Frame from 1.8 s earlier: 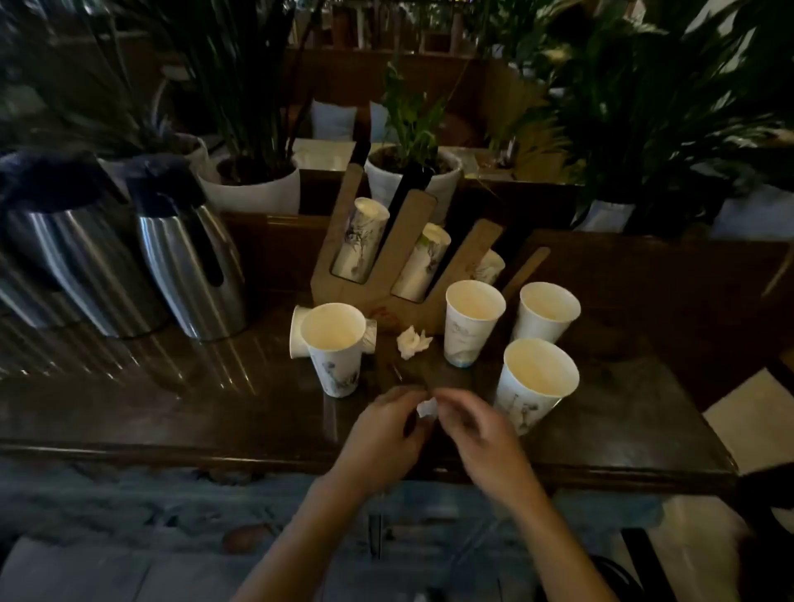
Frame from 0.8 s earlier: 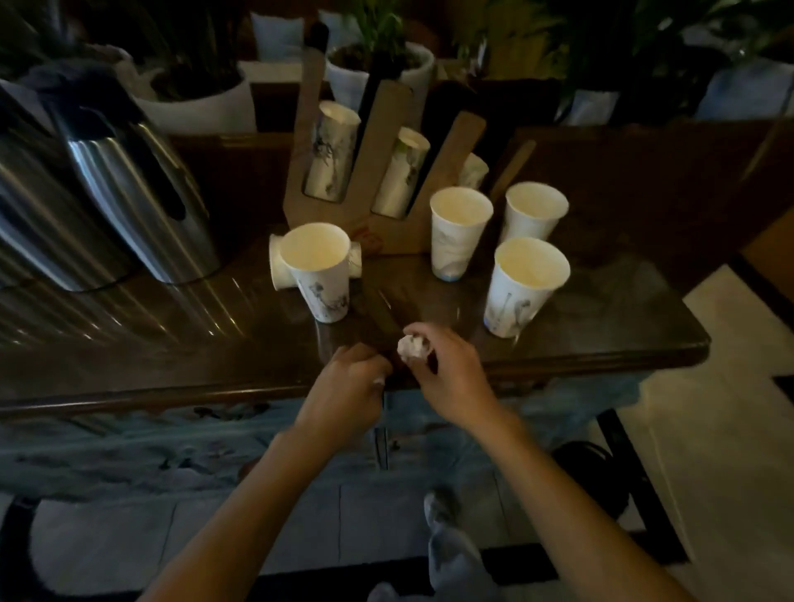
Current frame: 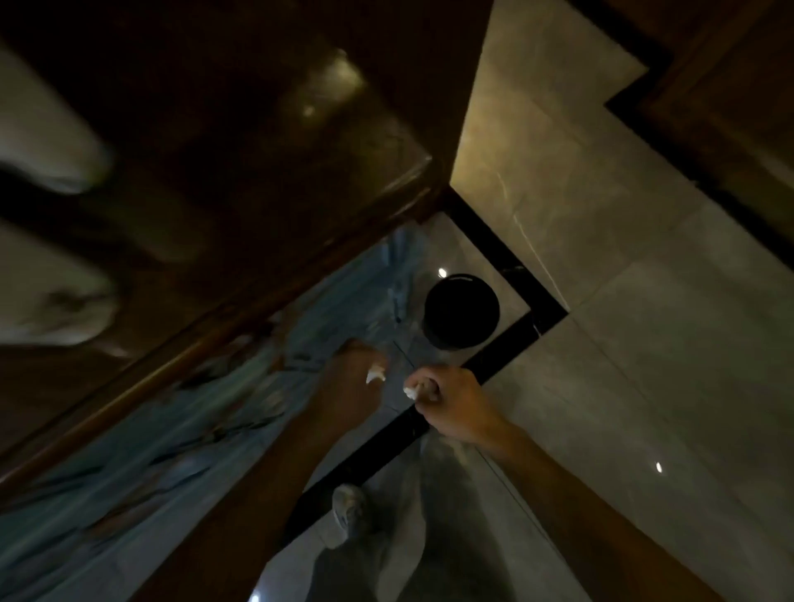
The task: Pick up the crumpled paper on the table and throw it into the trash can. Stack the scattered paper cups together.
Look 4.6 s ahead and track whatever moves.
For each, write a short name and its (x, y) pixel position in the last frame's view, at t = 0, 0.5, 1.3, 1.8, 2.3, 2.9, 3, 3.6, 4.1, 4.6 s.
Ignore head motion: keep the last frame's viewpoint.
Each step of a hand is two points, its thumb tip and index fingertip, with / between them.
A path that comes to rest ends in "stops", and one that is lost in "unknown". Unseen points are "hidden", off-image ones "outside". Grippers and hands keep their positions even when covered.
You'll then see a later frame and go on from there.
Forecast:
small crumpled white paper: (375, 374) (451, 320) hidden hidden hidden hidden hidden hidden hidden hidden
crumpled white paper: (413, 391) (467, 319) hidden hidden hidden hidden hidden hidden hidden hidden
left hand: (372, 378)/(379, 367) (450, 320)/(449, 321) (443, 373)/(436, 366) unknown
right hand: (423, 403)/(409, 394) (468, 326)/(462, 324) (464, 373)/(465, 371) unknown

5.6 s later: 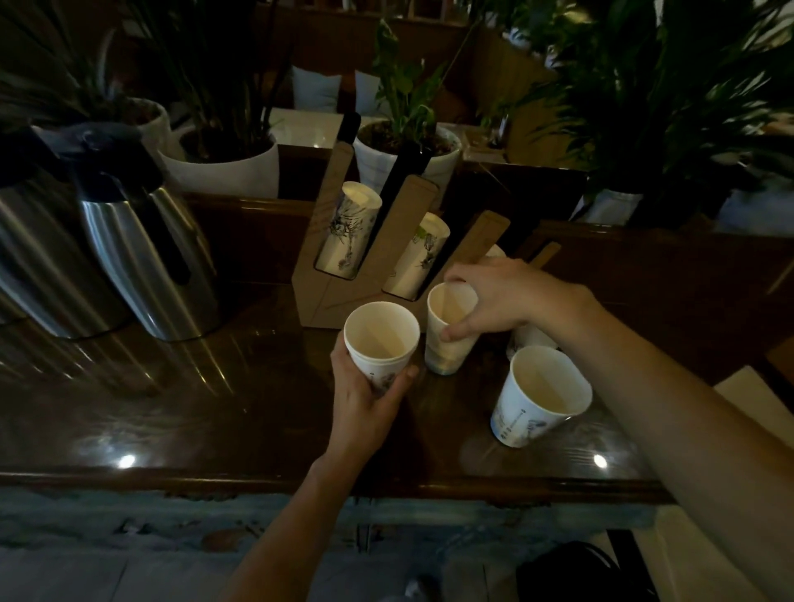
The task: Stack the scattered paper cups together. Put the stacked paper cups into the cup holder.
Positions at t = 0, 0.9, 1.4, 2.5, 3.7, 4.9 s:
white printed paper cup: (382, 360) (401, 367) (401, 369) (413, 366) (413, 371) (389, 306)
white printed paper cup: (382, 334) (403, 354) hidden hidden hidden hidden
white printed paper cup: (450, 326) (408, 310) (397, 327) (425, 332) hidden hidden
white printed paper cup: (538, 396) (538, 396) (538, 396) (536, 290) (425, 331) hidden
white printed paper cup: (531, 339) (531, 339) (531, 339) (531, 339) (539, 316) hidden
left hand: (415, 371)/(357, 319) (433, 372)/(378, 317) (436, 371)/(381, 324) (451, 384)/(399, 325) (446, 387)/(393, 323) (402, 373)/(366, 303)
right hand: (439, 338)/(447, 287) (363, 290)/(405, 266) (351, 316)/(418, 317) (540, 237)/(539, 195) (528, 322)/(520, 261) (395, 325)/(401, 288)

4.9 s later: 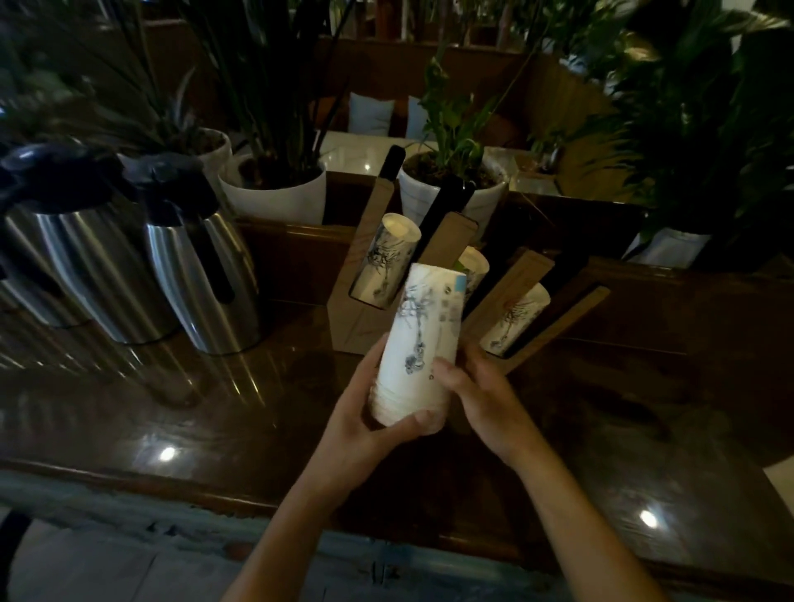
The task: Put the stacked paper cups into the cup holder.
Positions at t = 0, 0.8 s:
white printed paper cup: (422, 338) (482, 136)
left hand: (428, 419)/(397, 340) (372, 391)/(365, 357)
right hand: (424, 369)/(435, 326) (462, 125)/(542, 95)

